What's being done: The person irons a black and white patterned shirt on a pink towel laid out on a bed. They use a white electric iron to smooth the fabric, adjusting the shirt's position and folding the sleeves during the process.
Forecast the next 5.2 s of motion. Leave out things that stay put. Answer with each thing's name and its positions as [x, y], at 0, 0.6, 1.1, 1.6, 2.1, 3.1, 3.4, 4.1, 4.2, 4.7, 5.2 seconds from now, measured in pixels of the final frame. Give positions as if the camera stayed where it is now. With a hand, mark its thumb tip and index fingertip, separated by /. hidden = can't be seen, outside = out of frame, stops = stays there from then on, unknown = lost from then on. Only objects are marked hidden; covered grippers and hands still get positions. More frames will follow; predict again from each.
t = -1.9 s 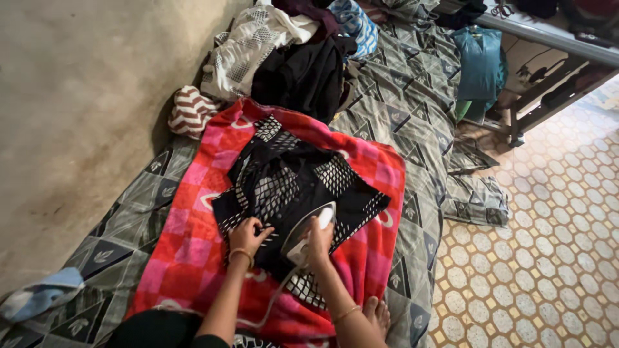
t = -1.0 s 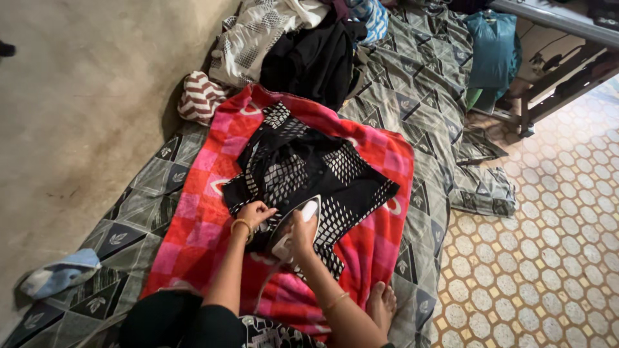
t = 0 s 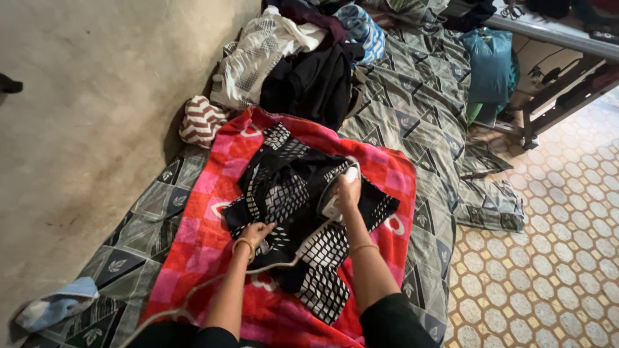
white electric iron: [339, 191] [354, 200] [355, 222] [366, 232] [380, 212] [312, 249] [318, 255] [308, 257] [307, 258] [303, 282] [312, 284]
black and white patterned shirt: [304, 206] [305, 206] [307, 207] [310, 207] [308, 202] [303, 201] [304, 203] [304, 206] [303, 206] [301, 218] [302, 208]
left hand: [276, 222]/[270, 231] [266, 208]/[272, 232] [266, 208]/[271, 232] [268, 208]/[271, 232] [267, 210]/[272, 226] [264, 238]/[255, 237] [270, 228]/[265, 227] [323, 317]/[324, 299] [322, 306]/[321, 302] [303, 301]/[296, 300] [265, 261]/[252, 250]
right hand: [340, 176]/[340, 180] [356, 182]/[357, 185] [359, 205]/[357, 211] [369, 210]/[369, 214] [381, 187]/[386, 192] [305, 243]/[309, 236] [313, 259]/[316, 245] [302, 260]/[306, 246] [302, 262]/[306, 247] [295, 293]/[286, 274] [303, 293]/[297, 278]

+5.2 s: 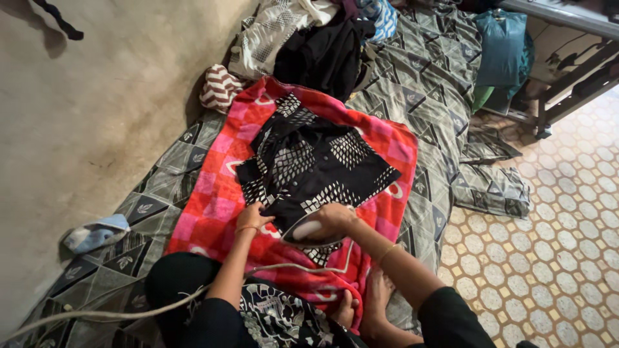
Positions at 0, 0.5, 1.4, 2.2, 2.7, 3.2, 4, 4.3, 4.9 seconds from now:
white electric iron: [317, 231] [328, 240] [299, 240] [295, 229] [337, 213] [378, 211] [317, 208] [319, 222] [323, 214]
black and white patterned shirt: [311, 172] [311, 171] [312, 172] [312, 168] [312, 170] [313, 169] [312, 159] stops
left hand: [275, 218]/[263, 208] [276, 216]/[264, 208] [276, 214]/[273, 208] [272, 209]/[271, 205] [271, 206]/[266, 198] [321, 259]/[319, 252] [273, 192]/[272, 187] [308, 189]/[305, 185] [314, 174]/[313, 172]
right hand: [309, 238]/[304, 226] [320, 249]/[309, 238] [293, 249]/[288, 235] [291, 237]/[282, 225] [334, 218]/[328, 206] [375, 209]/[383, 198] [311, 206]/[319, 197] [310, 220]/[317, 212] [311, 209]/[322, 204]

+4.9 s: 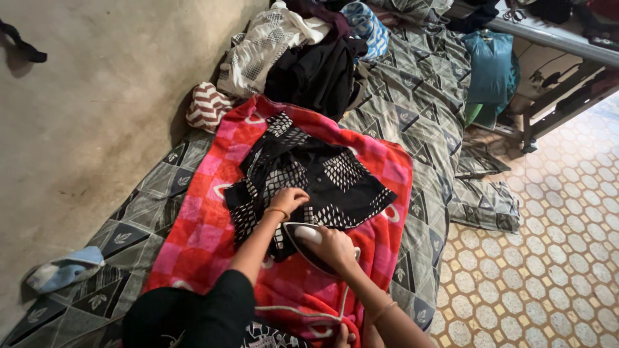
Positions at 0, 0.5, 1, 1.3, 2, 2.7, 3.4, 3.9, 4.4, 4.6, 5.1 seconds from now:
white electric iron: [317, 246] [311, 230] [321, 222] [326, 237] [306, 234] [302, 249] [294, 244] [301, 232] [300, 211] [316, 227] [374, 223]
left hand: [307, 199]/[306, 197] [277, 211]/[270, 213] [274, 212]/[271, 215] [275, 209]/[271, 216] [267, 209]/[264, 211] [237, 212]/[239, 216] [223, 207]/[237, 214] [223, 209]/[233, 218] [226, 209]/[234, 219] [232, 204]/[240, 214] [291, 216]/[284, 216]
right hand: [305, 240]/[317, 234] [300, 224]/[314, 221] [313, 208]/[326, 211] [315, 225]/[328, 225] [293, 228]/[306, 222] [288, 246]/[299, 237] [283, 241]/[296, 232] [289, 226]/[302, 219] [289, 204]/[304, 203] [303, 221]/[317, 216] [372, 209]/[386, 214]

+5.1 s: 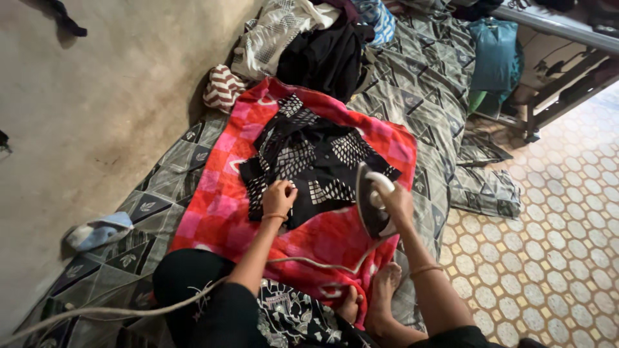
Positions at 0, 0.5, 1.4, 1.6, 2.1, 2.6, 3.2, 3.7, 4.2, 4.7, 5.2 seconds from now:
white electric iron: [375, 200] [406, 200] [313, 212] [322, 208] [318, 208] [331, 201] [318, 210] [340, 170] [340, 193] [369, 190] [332, 198]
left hand: [297, 192]/[291, 192] [329, 230]/[326, 219] [299, 167]/[299, 167] [324, 172]/[317, 163] [336, 161]/[324, 163] [340, 144]/[338, 139] [283, 199]/[285, 183] [276, 199]/[279, 180] [280, 190]/[282, 176] [345, 144]/[340, 144] [359, 139]/[354, 135]
right hand: [374, 187]/[387, 192] [426, 177]/[421, 179] [322, 192]/[320, 197] [330, 193]/[329, 198] [326, 194]/[326, 200] [338, 185]/[338, 191] [325, 192]/[324, 196] [344, 153]/[343, 158] [347, 178]/[342, 184] [373, 171]/[371, 176] [331, 183]/[332, 188]

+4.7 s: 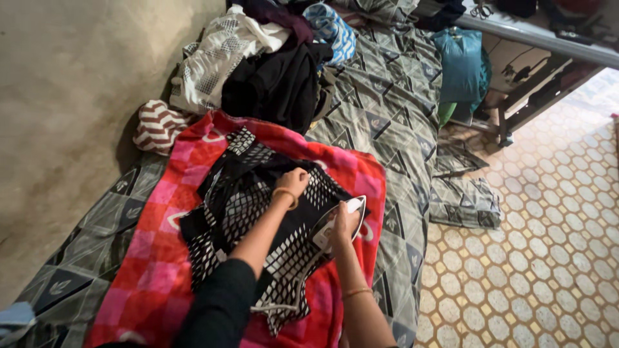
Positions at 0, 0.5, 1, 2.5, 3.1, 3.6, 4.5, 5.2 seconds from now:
white electric iron: [339, 224] [297, 242] [316, 195] [317, 263] [371, 250] [397, 239] [365, 227] [343, 238]
black and white patterned shirt: [271, 217] [269, 207] [272, 215] [272, 215] [266, 210] [286, 213] [284, 217] [300, 216]
left hand: [308, 174]/[303, 173] [324, 165]/[319, 160] [260, 231]/[256, 219] [239, 242]/[227, 229] [277, 282]/[290, 264] [338, 253]/[337, 251] [231, 232]/[219, 230] [265, 228]/[259, 226]
right hand: [341, 202]/[339, 208] [295, 225]/[297, 230] [315, 178]/[314, 186] [327, 236]/[325, 245] [397, 224]/[386, 229] [427, 214]/[413, 217] [391, 202]/[378, 207] [362, 209]/[352, 212]

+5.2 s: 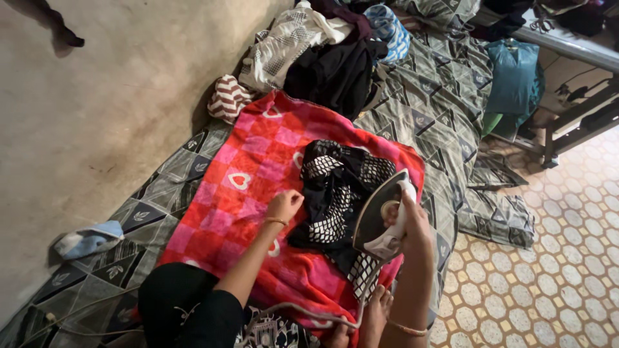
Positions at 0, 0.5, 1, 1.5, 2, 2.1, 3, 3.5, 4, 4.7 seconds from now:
white electric iron: [384, 217] [367, 209] [373, 212] [362, 213] [329, 219] [327, 219] [302, 214] [309, 228] [310, 204] [343, 219]
black and white patterned shirt: [340, 198] [337, 206] [344, 198] [342, 203] [346, 193] [346, 193] [344, 190] [338, 199] [328, 190] [330, 194]
left hand: [309, 203]/[303, 200] [315, 221]/[304, 211] [345, 140]/[351, 125] [296, 182]/[289, 175] [266, 162]/[263, 163] [290, 152]/[287, 154] [354, 151]/[358, 150] [372, 155]/[371, 155] [402, 192]/[400, 181] [300, 176]/[299, 173]
right hand: [407, 193]/[396, 196] [383, 184]/[374, 190] [388, 188]/[380, 194] [376, 191]/[368, 197] [341, 193]/[335, 202] [337, 193]/[332, 204] [305, 192]/[304, 203] [309, 198]/[304, 200] [313, 193]/[307, 199] [362, 198]/[354, 208]

